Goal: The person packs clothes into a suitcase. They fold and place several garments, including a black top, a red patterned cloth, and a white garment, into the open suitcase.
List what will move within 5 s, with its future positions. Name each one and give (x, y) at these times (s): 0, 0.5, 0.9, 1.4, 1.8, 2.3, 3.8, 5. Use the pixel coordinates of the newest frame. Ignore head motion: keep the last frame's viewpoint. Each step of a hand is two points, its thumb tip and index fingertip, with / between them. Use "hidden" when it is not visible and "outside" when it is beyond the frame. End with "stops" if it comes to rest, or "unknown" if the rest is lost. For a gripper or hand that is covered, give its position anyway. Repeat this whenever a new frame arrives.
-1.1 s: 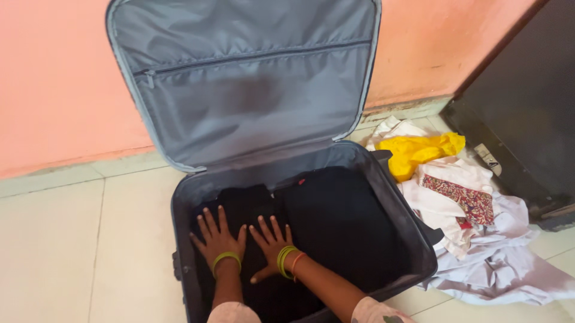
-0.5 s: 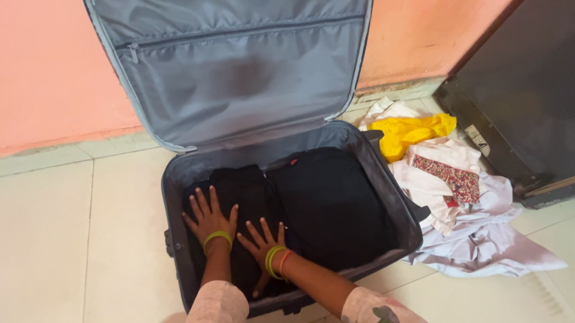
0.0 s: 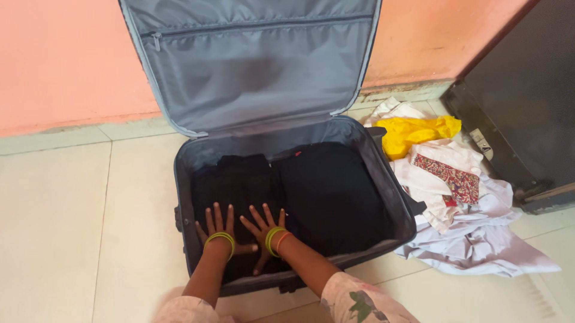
white garment with red patterned trim: (440, 179) (440, 179) (440, 179) (440, 179) (440, 179) (441, 173) (342, 229) (326, 163)
left hand: (255, 250)/(229, 205) (247, 274)/(230, 216) (249, 273)/(232, 212) (252, 270)/(234, 212) (253, 271)/(233, 215) (226, 242)/(229, 221) (318, 143)/(316, 107) (116, 89)/(115, 62)
right hand: (258, 276)/(242, 217) (259, 271)/(240, 218) (266, 261)/(247, 227) (379, 186)/(373, 164) (461, 180)/(464, 174) (440, 172)/(448, 168) (368, 130)/(369, 113) (484, 89)/(495, 74)

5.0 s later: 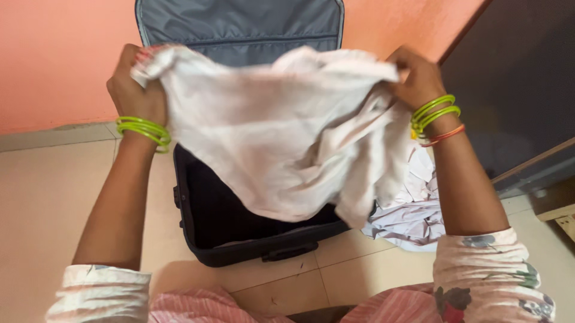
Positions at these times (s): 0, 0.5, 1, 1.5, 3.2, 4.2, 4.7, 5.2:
white garment with red patterned trim: (283, 130) (266, 114) (299, 112) (303, 172) (294, 92) (293, 99) (285, 113) (291, 122)
left hand: (151, 79)/(153, 62) (114, 58)/(103, 59) (209, 106)/(223, 89) (273, 163)/(288, 155) (161, 61)/(152, 46) unknown
right hand: (387, 85)/(391, 75) (389, 66)/(392, 57) (404, 29)/(373, 24) (327, 125)/(321, 117) (469, 41)/(457, 33) (498, 49)/(519, 13) (496, 54)/(505, 28) (494, 38)/(498, 17)

